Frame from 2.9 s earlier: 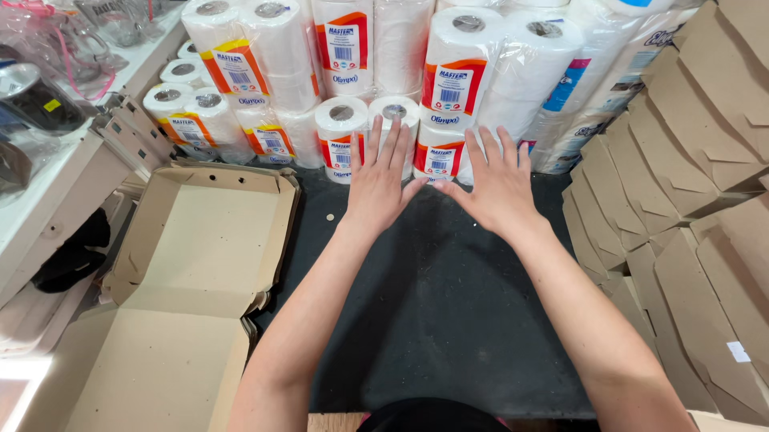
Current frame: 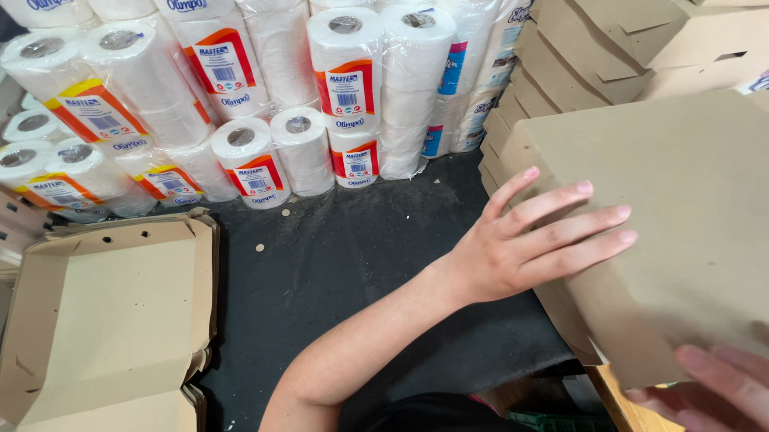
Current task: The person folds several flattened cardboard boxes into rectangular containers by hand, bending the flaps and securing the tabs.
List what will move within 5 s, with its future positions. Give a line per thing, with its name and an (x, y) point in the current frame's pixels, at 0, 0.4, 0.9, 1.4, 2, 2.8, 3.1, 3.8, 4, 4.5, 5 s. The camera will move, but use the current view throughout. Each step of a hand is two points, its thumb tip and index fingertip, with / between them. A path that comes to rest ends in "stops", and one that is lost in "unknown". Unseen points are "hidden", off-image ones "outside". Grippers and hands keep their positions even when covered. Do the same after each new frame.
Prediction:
brown cardboard pizza box: (655, 228) (467, 208) (375, 237) (367, 203) (359, 220) (372, 219) (367, 204) stops
left hand: (603, 234)/(620, 230) (377, 247)/(381, 238) (321, 267)/(294, 248) (324, 259)/(273, 252) (364, 238)/(371, 214) (375, 244)/(371, 220) (375, 253)/(371, 230) (337, 260)/(317, 222) (334, 260)/(318, 222) stops
right hand: (610, 274)/(631, 264) (591, 375)/(594, 345) (430, 255)/(449, 189) (407, 215)/(409, 162) (379, 227)/(364, 177) (449, 199)/(420, 181) (443, 171)/(418, 149) (437, 192)/(434, 190) (431, 197)/(428, 192) (423, 201)/(428, 210) (454, 186)/(447, 194)

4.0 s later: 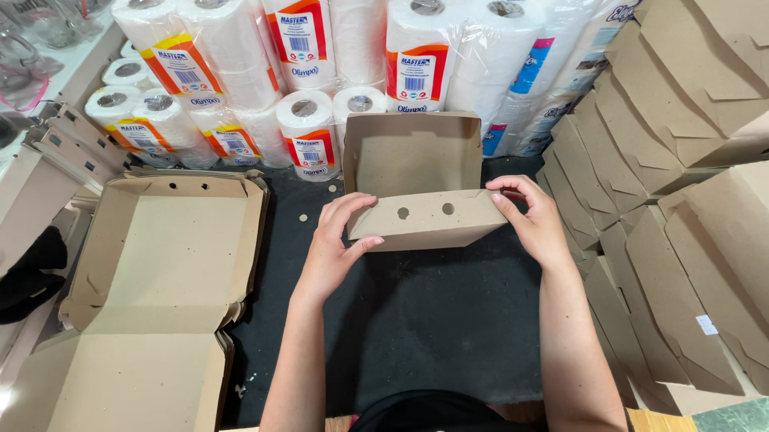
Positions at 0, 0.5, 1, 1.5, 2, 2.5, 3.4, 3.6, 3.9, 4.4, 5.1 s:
brown cardboard pizza box: (421, 186) (419, 188) (419, 189) (421, 191) (420, 190) (421, 188) (425, 191) (426, 215) (424, 235) (428, 239) (418, 237)
left hand: (385, 240)/(376, 200) (385, 245)/(377, 200) (384, 245)/(377, 201) (385, 243)/(379, 201) (368, 217)/(369, 201) (369, 215)/(371, 220) (402, 254)/(391, 217) (402, 293)/(389, 273) (373, 327)/(358, 322) (431, 327)/(421, 290) (396, 292)/(393, 288)
right hand: (493, 195)/(491, 189) (484, 197)/(487, 208) (519, 187)/(509, 194) (496, 209)/(526, 211) (500, 213)/(528, 212) (498, 213)/(522, 212) (558, 232)/(523, 192) (498, 186)/(518, 169) (494, 172)/(491, 166) (564, 217)/(535, 207) (517, 280)/(488, 277)

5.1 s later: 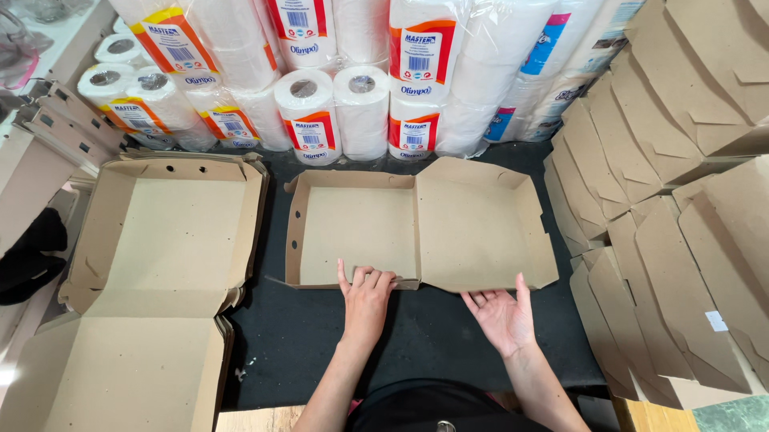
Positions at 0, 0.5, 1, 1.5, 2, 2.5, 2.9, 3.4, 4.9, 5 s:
brown cardboard pizza box: (418, 228) (417, 230) (417, 231) (422, 227) (402, 232) (373, 236) (375, 240) (375, 237) (391, 239) (385, 230)
left hand: (395, 284)/(392, 279) (389, 287)/(396, 285) (388, 289)/(396, 281) (388, 288)/(398, 279) (347, 293)/(347, 302) (400, 309)/(389, 301) (477, 298)/(484, 292) (481, 293)/(482, 289) (441, 151)/(436, 161) (426, 122)/(429, 141)
right hand: (519, 274)/(489, 270) (416, 308)/(409, 297) (407, 292)/(399, 287) (426, 291)/(421, 288) (481, 296)/(477, 282) (454, 296)/(452, 287) (506, 294)/(504, 288) (499, 286)/(493, 281) (560, 258)/(565, 233) (562, 266)/(577, 236)

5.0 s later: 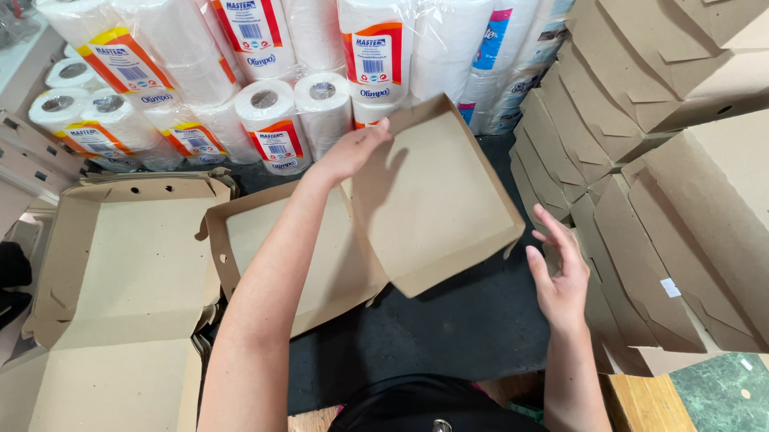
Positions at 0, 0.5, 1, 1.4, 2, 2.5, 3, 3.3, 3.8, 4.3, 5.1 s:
brown cardboard pizza box: (358, 228) (359, 200) (328, 208) (358, 212) (360, 215) (372, 217) (382, 222) (381, 223) (385, 224) (383, 231) (335, 259)
left hand: (385, 118)/(392, 137) (211, 141)/(268, 130) (217, 289)/(229, 255) (356, 284)/(339, 268) (376, 261)/(378, 264) (362, 281)/(364, 277) (267, 297)/(270, 291) (269, 293)/(274, 289) (241, 290)/(254, 293) (246, 277)/(250, 266) (146, 392)/(139, 369)
right hand: (526, 245)/(536, 215) (454, 288)/(438, 280) (392, 329)/(382, 319) (422, 283)/(420, 271) (436, 262)/(441, 269) (471, 262)/(483, 268) (403, 286)/(399, 266) (350, 280)/(335, 270) (344, 300)/(328, 296) (413, 293)/(404, 276) (485, 272)/(480, 258)

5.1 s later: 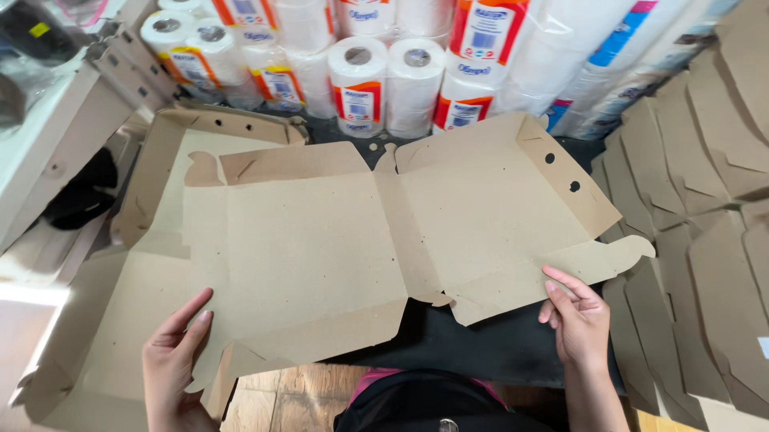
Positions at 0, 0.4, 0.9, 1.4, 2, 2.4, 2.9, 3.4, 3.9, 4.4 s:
brown cardboard pizza box: (394, 234) (249, 283) (153, 276) (156, 276) (160, 277) (188, 256) stops
brown cardboard pizza box: (759, 276) (759, 276) (759, 276) (759, 276) (759, 276) (759, 276) (759, 276) (759, 276) outside (767, 281)
left hand: (209, 316)/(205, 294) outside outside outside outside/(150, 430) outside/(116, 431) (444, 282)/(453, 258) outside outside (655, 246)/(684, 252)
right hand: (549, 285)/(546, 269) (420, 245)/(415, 232) (287, 168)/(278, 160) (215, 284)/(203, 256) (221, 303)/(212, 269) (312, 268)/(299, 257) (569, 321)/(558, 311) outside outside (663, 431)/(666, 420)

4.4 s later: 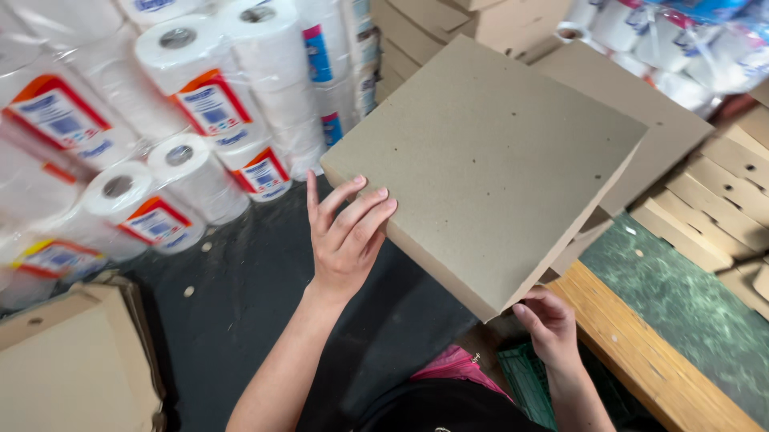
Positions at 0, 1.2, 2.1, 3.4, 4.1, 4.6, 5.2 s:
brown cardboard pizza box: (481, 174) (322, 230) (317, 249) (315, 250) (304, 235) (297, 230) (296, 235)
left hand: (384, 207)/(390, 203) (216, 344)/(164, 330) (294, 298)/(288, 269) (300, 284)/(291, 267) (305, 307)/(303, 282) (270, 313)/(219, 286) (283, 322)/(226, 293)
right hand: (518, 307)/(515, 298) (343, 247)/(335, 203) (346, 253)/(318, 201) (340, 221)/(318, 192) (358, 209)/(344, 201) (353, 242)/(342, 227) (357, 235)/(356, 237)

